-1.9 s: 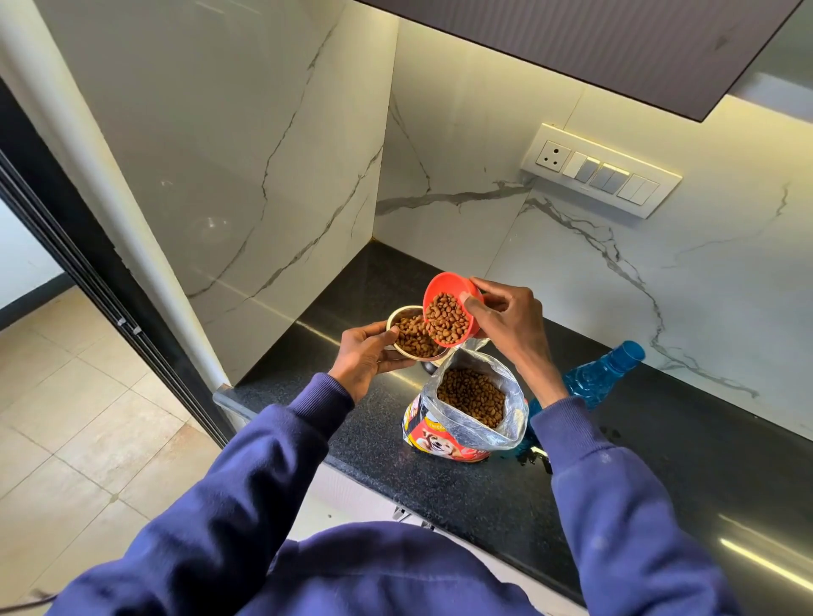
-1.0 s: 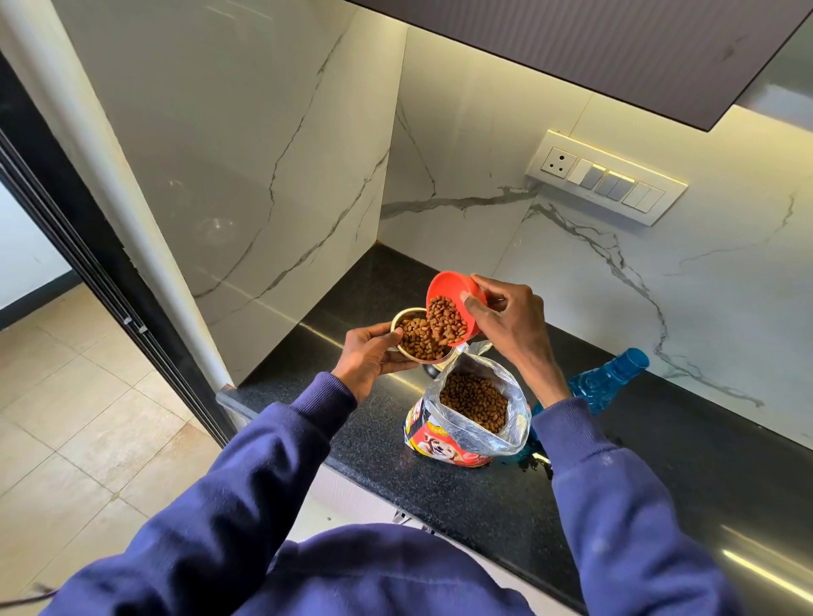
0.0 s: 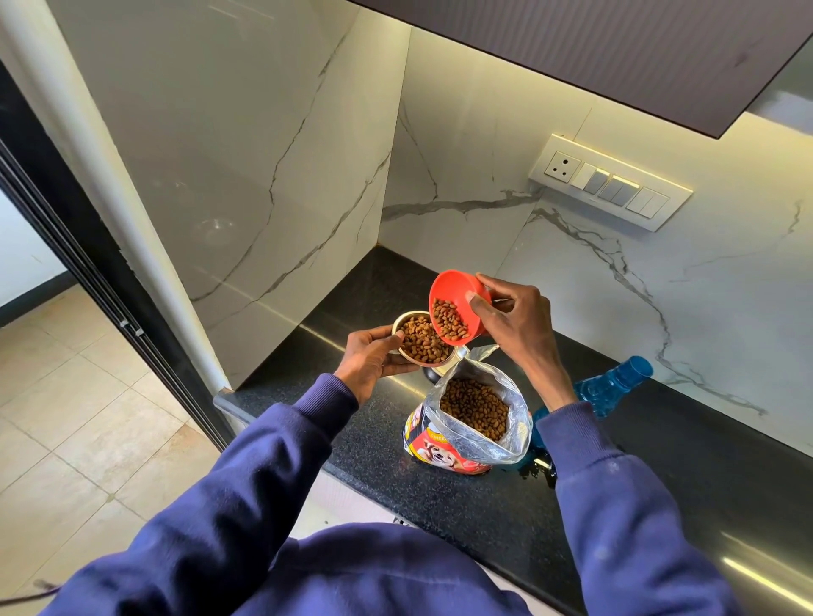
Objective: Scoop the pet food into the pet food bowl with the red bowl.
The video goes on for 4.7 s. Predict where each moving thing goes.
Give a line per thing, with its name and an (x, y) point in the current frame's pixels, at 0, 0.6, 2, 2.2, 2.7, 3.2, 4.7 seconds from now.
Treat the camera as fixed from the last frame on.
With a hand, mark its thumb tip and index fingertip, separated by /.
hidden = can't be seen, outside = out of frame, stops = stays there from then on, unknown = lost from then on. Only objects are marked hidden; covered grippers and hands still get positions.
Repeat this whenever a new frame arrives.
red plastic bowl: (459, 306) (469, 310) (517, 348) (530, 346) (513, 381) (510, 386) outside
steel pet bowl with kibble: (423, 339) (405, 340) (386, 340) stops
red and black pet food bag: (467, 419) (467, 419) (467, 419) (467, 419) (474, 428) (475, 429) (683, 375)
left hand: (401, 340)/(411, 333) (384, 338)/(390, 333) (379, 335)/(382, 327) (420, 339)/(421, 333) (450, 392)/(451, 393) (450, 392)/(445, 395) outside
right hand: (471, 296)/(484, 272) (492, 307)/(494, 305) (551, 355)/(548, 352) (571, 354)/(564, 350) (541, 385)/(550, 366) (516, 395)/(537, 359) outside

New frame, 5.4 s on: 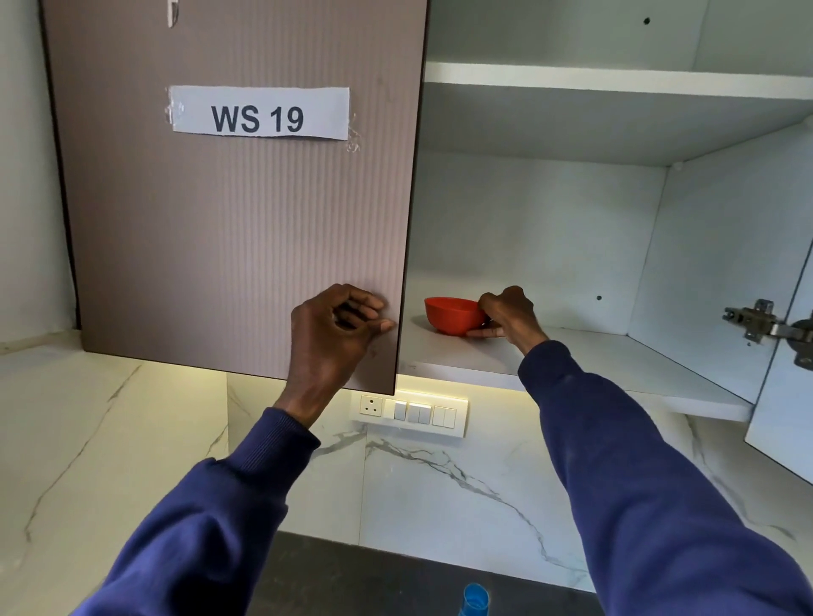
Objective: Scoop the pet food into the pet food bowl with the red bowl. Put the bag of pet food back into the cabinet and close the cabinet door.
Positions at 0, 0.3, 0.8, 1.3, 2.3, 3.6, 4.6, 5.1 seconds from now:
left hand: (393, 323)/(378, 304) (389, 323)/(374, 305) (329, 499)/(329, 489) outside outside outside outside outside
right hand: (483, 307)/(490, 303) (488, 307)/(494, 308) (393, 487)/(376, 484) outside outside outside outside outside

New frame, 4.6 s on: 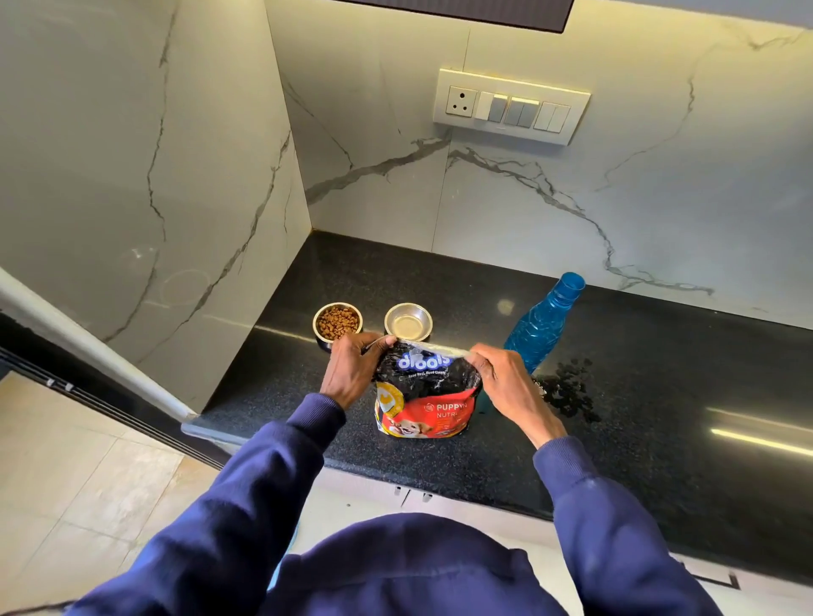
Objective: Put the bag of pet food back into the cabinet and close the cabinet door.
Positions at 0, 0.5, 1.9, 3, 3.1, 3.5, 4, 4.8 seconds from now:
red and black pet food bag: (426, 391) (426, 392) (425, 408) (437, 404) (437, 402) (427, 411) (442, 308) outside
left hand: (395, 335)/(385, 358) (384, 347)/(385, 353) (401, 367)/(398, 375) (430, 443)/(412, 365) (430, 443)/(413, 365) (413, 426)/(420, 369) (413, 302)/(426, 222) (737, 27)/(753, 25)
right hand: (471, 362)/(468, 368) (475, 359)/(464, 350) (461, 375)/(448, 364) (448, 446)/(443, 360) (448, 444)/(443, 362) (439, 419)/(443, 363) (482, 296)/(500, 244) unknown

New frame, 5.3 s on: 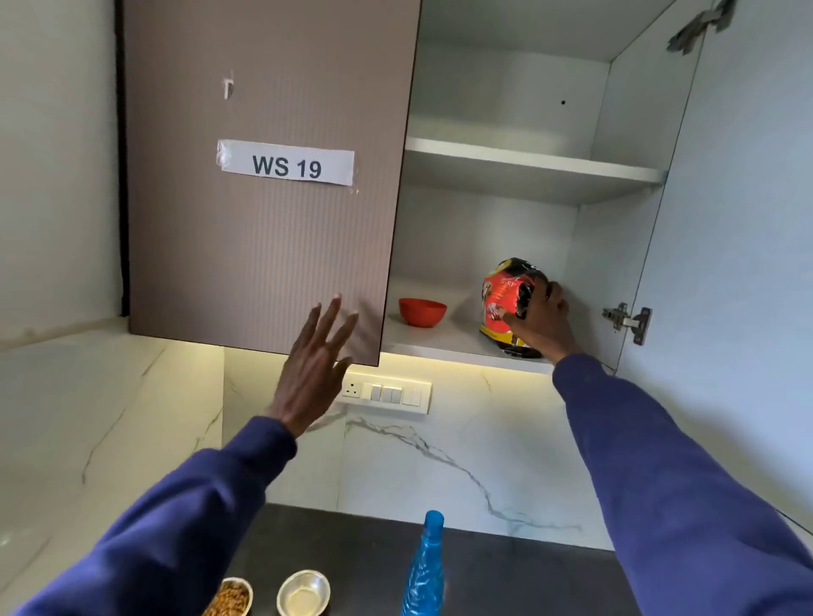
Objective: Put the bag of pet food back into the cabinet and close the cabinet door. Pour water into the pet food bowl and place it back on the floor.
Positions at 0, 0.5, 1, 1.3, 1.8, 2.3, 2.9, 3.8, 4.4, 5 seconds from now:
blue plastic water bottle: (426, 574) (426, 574) (426, 574) (426, 574) (426, 574) (426, 574) (426, 574) (426, 574) (407, 587) (410, 592)
brown cabinet door with instruction sheet: (730, 254) (730, 254) (730, 254) (730, 254) outside (637, 162) (542, 211) (443, 350) stops
left hand: (347, 359)/(349, 311) (317, 372)/(358, 321) (340, 399)/(353, 340) (383, 415)/(387, 350) (372, 445)/(379, 365) (343, 400)/(341, 326) (330, 343)/(327, 288) (289, 520)/(292, 512) outside (294, 611)/(287, 607)
right hand: (498, 317)/(537, 283) (534, 355)/(542, 314) (720, 465)/(711, 400) outside outside (424, 407)/(499, 307) (374, 361)/(398, 283) (428, 495)/(438, 475) (399, 525)/(401, 545) (400, 532)/(401, 548)

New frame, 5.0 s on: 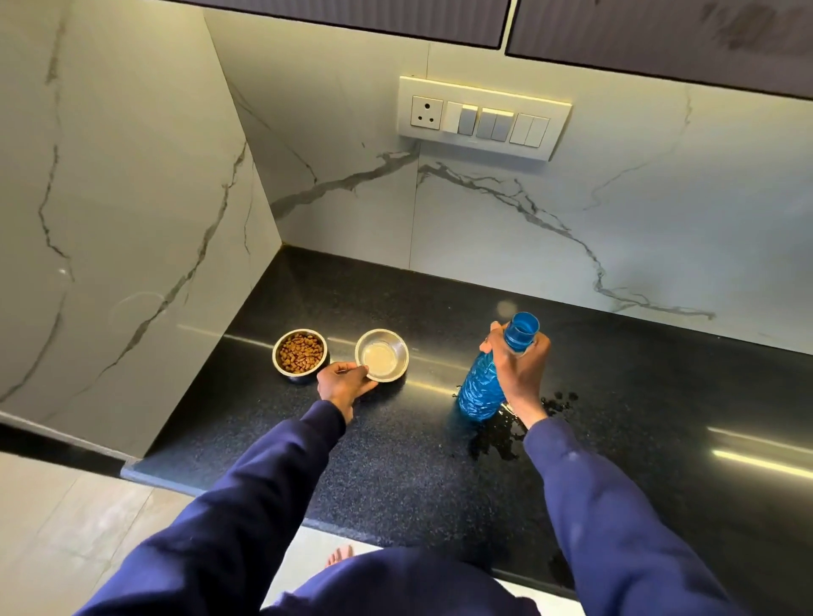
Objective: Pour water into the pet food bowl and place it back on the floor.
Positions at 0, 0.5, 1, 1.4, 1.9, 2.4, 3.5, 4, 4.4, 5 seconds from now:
steel pet water bowl: (381, 356) (364, 381) (379, 373) (383, 371) (385, 374) (387, 376) (390, 378) (393, 380) stops
blue plastic water bottle: (493, 373) (499, 359) (523, 370) (527, 361) (532, 353) (537, 345) (541, 336) (544, 335) (547, 334) (550, 332)
left hand: (368, 374)/(361, 370) (339, 401)/(334, 386) (351, 395)/(348, 380) (355, 394)/(353, 379) (357, 396)/(355, 383) (359, 398)/(357, 385) (363, 402)/(361, 389) stops
right hand: (492, 328)/(491, 344) (475, 312)/(478, 332) (429, 362)/(444, 361) (428, 375)/(439, 357) (431, 370)/(439, 348) (434, 368)/(442, 343) (440, 361)/(445, 336) (442, 362)/(447, 335) stops

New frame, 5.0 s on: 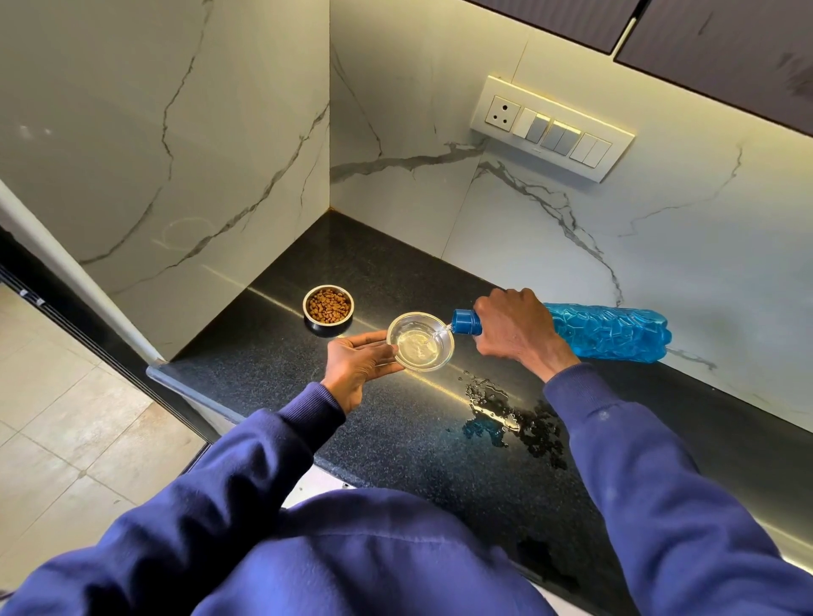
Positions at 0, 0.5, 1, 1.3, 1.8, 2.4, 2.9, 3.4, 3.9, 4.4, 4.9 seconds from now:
steel pet bowl with kibble: (328, 307) (328, 307) (328, 307) (328, 307) (328, 307) (328, 307) (328, 307) (328, 307) (332, 316) (307, 350) (161, 429)
steel pet water bowl: (420, 342) (422, 338) (410, 338) (403, 341) (401, 343) (401, 343) (401, 343) (401, 343) (402, 343) (394, 344) (275, 376)
blue plastic water bottle: (569, 330) (552, 347) (503, 359) (505, 363) (509, 366) (519, 371) (531, 381) stops
left hand: (395, 352)/(394, 343) (398, 347)/(397, 338) (393, 347)/(390, 338) (388, 348)/(384, 342) (388, 350)/(382, 342) (330, 348)/(325, 345) (305, 327)/(303, 324) (310, 314)/(304, 314) (317, 329)/(313, 321) (289, 366)/(287, 361) (142, 469)/(135, 464)
right hand: (472, 329)/(481, 308) (470, 320)/(483, 315) (507, 306)/(505, 319) (512, 310)/(512, 322) (490, 335)/(511, 324) (495, 362)/(526, 347) (497, 372)/(540, 357) (437, 376)/(449, 376) (416, 358)/(425, 357) (410, 357)/(410, 353) (299, 374)/(295, 378)

